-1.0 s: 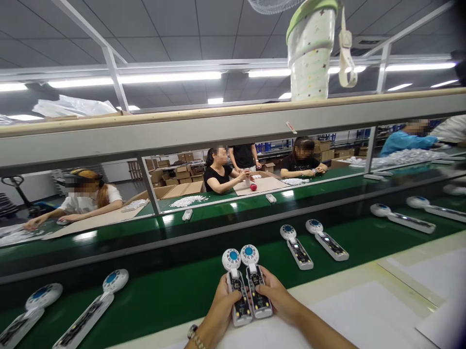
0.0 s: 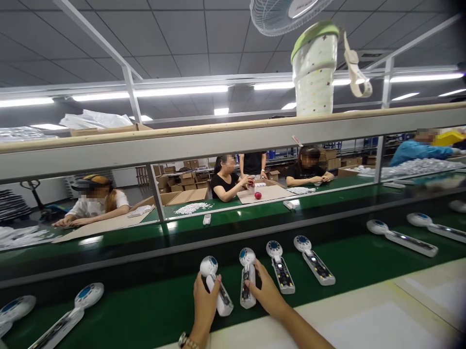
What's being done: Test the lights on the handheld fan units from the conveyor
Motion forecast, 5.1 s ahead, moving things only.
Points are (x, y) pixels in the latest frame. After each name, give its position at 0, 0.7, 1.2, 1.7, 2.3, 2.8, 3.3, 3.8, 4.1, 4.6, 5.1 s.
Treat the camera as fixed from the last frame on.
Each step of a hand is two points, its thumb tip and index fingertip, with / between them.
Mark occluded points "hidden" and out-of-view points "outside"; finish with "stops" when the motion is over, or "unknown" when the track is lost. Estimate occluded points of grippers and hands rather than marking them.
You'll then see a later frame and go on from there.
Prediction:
white handheld fan with blue center: (216, 287) (31, 323) stops
white handheld fan with blue center: (248, 278) (130, 312) stops
white handheld fan with blue center: (280, 268) (280, 268) (280, 268) (235, 275) (224, 275) (219, 271) (236, 297) stops
white handheld fan with blue center: (314, 261) (314, 261) (284, 265) (296, 266) (294, 280) (297, 286) (272, 302) (276, 303) (275, 300) (274, 301) (278, 302)
left hand: (220, 276)/(209, 271) (241, 304)/(249, 293) (240, 305)/(249, 294) (241, 293)/(235, 281) (228, 288)/(219, 278) (224, 275)/(223, 274) (244, 293)/(242, 286) (246, 296)/(243, 287) stops
right hand: (248, 283)/(250, 263) (306, 262)/(307, 255) (285, 274)/(287, 268) (278, 266)/(280, 267) (260, 284)/(266, 281) (265, 276)/(264, 278) (260, 291)/(257, 276) stops

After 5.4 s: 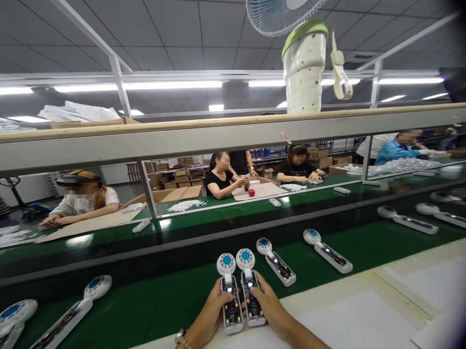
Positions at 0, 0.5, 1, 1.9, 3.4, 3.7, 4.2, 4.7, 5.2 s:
white handheld fan with blue center: (230, 294) (229, 294) (229, 294) (228, 304) (227, 310) (223, 309) (135, 301) (106, 276) (106, 276)
white handheld fan with blue center: (251, 288) (248, 290) (248, 290) (250, 304) (250, 311) (243, 315) (276, 280) (252, 276) (252, 276)
white handheld fan with blue center: (276, 262) (276, 262) (276, 262) (276, 262) (276, 262) (276, 262) (276, 262) (172, 287) (164, 285)
white handheld fan with blue center: (328, 252) (328, 252) (328, 252) (328, 252) (328, 252) (328, 252) (328, 252) (328, 252) (181, 293)
left hand: (233, 296)/(233, 282) (232, 296)/(232, 281) (234, 297)/(234, 281) (232, 304)/(229, 284) (235, 313)/(233, 283) (233, 307)/(232, 284) (137, 278)/(147, 286) (179, 283)/(177, 286) (174, 280)/(167, 281)
right hand: (249, 286)/(248, 269) (248, 287)/(244, 269) (247, 290)/(244, 268) (249, 295)/(248, 270) (251, 303)/(248, 274) (253, 302)/(247, 275) (287, 248)/(279, 262) (227, 284)/(231, 272) (199, 296)/(207, 279)

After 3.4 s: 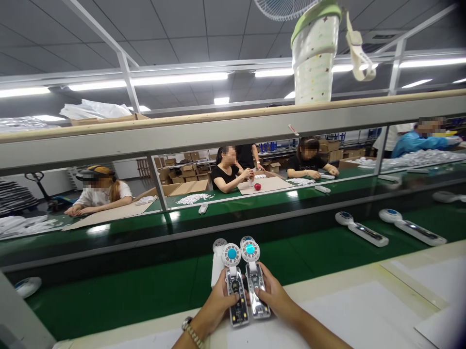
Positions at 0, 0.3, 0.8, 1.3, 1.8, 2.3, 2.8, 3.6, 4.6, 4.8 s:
white handheld fan with blue center: (235, 285) (231, 284) (146, 277) (92, 265) stops
white handheld fan with blue center: (256, 280) (250, 278) (279, 263) (257, 257) stops
white handheld fan with blue center: (218, 263) (218, 263) (218, 263) (181, 270) (176, 267) (210, 279) (228, 282) (230, 293) stops
white handheld fan with blue center: (246, 242) (246, 242) (246, 242) (246, 242) (197, 270) (239, 285) (254, 282) stops
left hand: (242, 295)/(239, 269) (239, 289)/(239, 270) (152, 262)/(161, 269) (190, 268)/(187, 270) (185, 265)/(178, 265) (217, 269)/(219, 273) (229, 282)/(230, 275) (238, 300)/(236, 279) stops
right hand: (256, 287)/(253, 262) (258, 286)/(253, 262) (292, 239)/(283, 252) (234, 270)/(237, 259) (208, 280)/(215, 266) (249, 278)/(248, 270) (254, 280)/(256, 263) (253, 285)/(251, 266) stops

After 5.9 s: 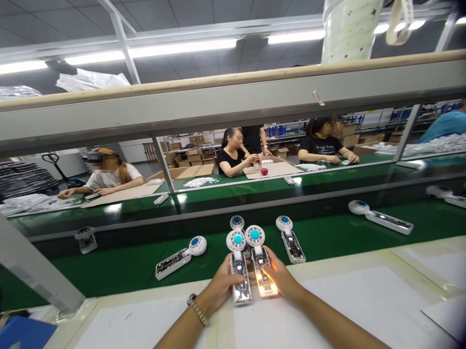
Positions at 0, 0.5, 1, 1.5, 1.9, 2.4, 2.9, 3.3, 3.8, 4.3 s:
white handheld fan with blue center: (240, 269) (232, 271) (231, 271) (234, 269) (227, 277) (90, 257) stops
white handheld fan with blue center: (262, 262) (255, 266) (253, 267) (255, 266) (264, 276) (168, 259) stops
white handheld fan with blue center: (237, 226) (237, 226) (237, 226) (237, 226) (237, 226) (176, 246) (170, 242) (234, 276) (236, 276) (240, 277)
white handheld fan with blue center: (291, 239) (291, 239) (291, 239) (291, 239) (291, 239) (291, 239) (235, 261) (272, 268) stops
left hand: (246, 280)/(243, 257) (246, 283)/(242, 260) (245, 283)/(241, 259) (246, 281)/(243, 258) (231, 255)/(240, 259) (190, 237)/(182, 235) (188, 238)/(187, 242) (243, 266)/(239, 259) (241, 278)/(238, 262) (244, 278)/(240, 260)
right hand: (259, 263)/(257, 246) (260, 270)/(259, 246) (260, 272)/(261, 245) (261, 272)/(259, 246) (272, 252)/(262, 260) (251, 230)/(253, 221) (236, 272)/(235, 255) (271, 257)/(269, 247) (271, 265)/(269, 249) (271, 264)/(269, 249)

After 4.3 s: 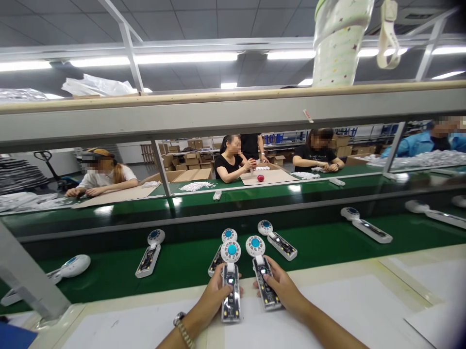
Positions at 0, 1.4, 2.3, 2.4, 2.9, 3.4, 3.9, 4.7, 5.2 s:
white handheld fan with blue center: (231, 281) (234, 279) (235, 278) (235, 278) (235, 278) (234, 279) (228, 284) (136, 258) (136, 258)
white handheld fan with blue center: (263, 272) (268, 272) (266, 273) (265, 273) (266, 272) (268, 278) (271, 278) (169, 250) (169, 250)
white handheld fan with blue center: (277, 240) (277, 240) (277, 240) (277, 240) (277, 240) (277, 240) (277, 240) (169, 255) (234, 282)
white handheld fan with blue center: (366, 225) (366, 225) (366, 225) (366, 225) (366, 225) (366, 225) (366, 225) (271, 251) (280, 279)
left hand: (236, 284)/(233, 266) (236, 285)/(232, 266) (237, 291)/(232, 266) (238, 291)/(233, 266) (237, 291)/(232, 265) (234, 283)/(234, 266) (223, 248)/(235, 266) (183, 252)/(173, 259) (245, 272)/(239, 271)
right hand: (262, 271)/(262, 256) (263, 272)/(261, 255) (263, 281)/(261, 258) (262, 281)/(261, 257) (262, 281)/(261, 258) (264, 281)/(261, 265) (262, 248)/(255, 254) (259, 249)/(260, 252) (264, 270)/(261, 259)

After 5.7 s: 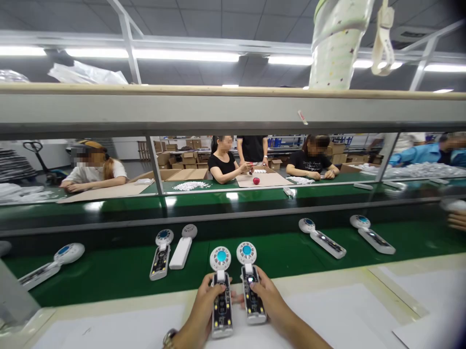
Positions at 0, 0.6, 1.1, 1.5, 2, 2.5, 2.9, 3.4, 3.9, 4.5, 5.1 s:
white handheld fan with blue center: (221, 291) (224, 282) (226, 286) (222, 287) (223, 287) (225, 286) (228, 284) (225, 287) (224, 288) (213, 331) (153, 257)
white handheld fan with blue center: (251, 283) (249, 279) (249, 280) (246, 281) (246, 282) (247, 282) (249, 279) (247, 282) (246, 283) (272, 306) (308, 242)
left hand: (226, 284)/(221, 275) (228, 285)/(222, 273) (231, 290)/(225, 273) (230, 292)/(225, 274) (230, 292)/(224, 274) (232, 294)/(224, 275) (234, 296)/(226, 274) (234, 297)/(226, 275) (233, 300)/(225, 275) (219, 271)/(231, 289) (180, 256)/(173, 252)
right hand: (247, 281)/(249, 265) (245, 281)/(245, 265) (246, 283)/(244, 266) (247, 283)/(245, 266) (247, 283)/(246, 267) (247, 286)/(245, 266) (246, 290)/(245, 266) (248, 290)/(245, 264) (247, 290)/(244, 266) (271, 258)/(258, 286) (272, 234)/(279, 228)

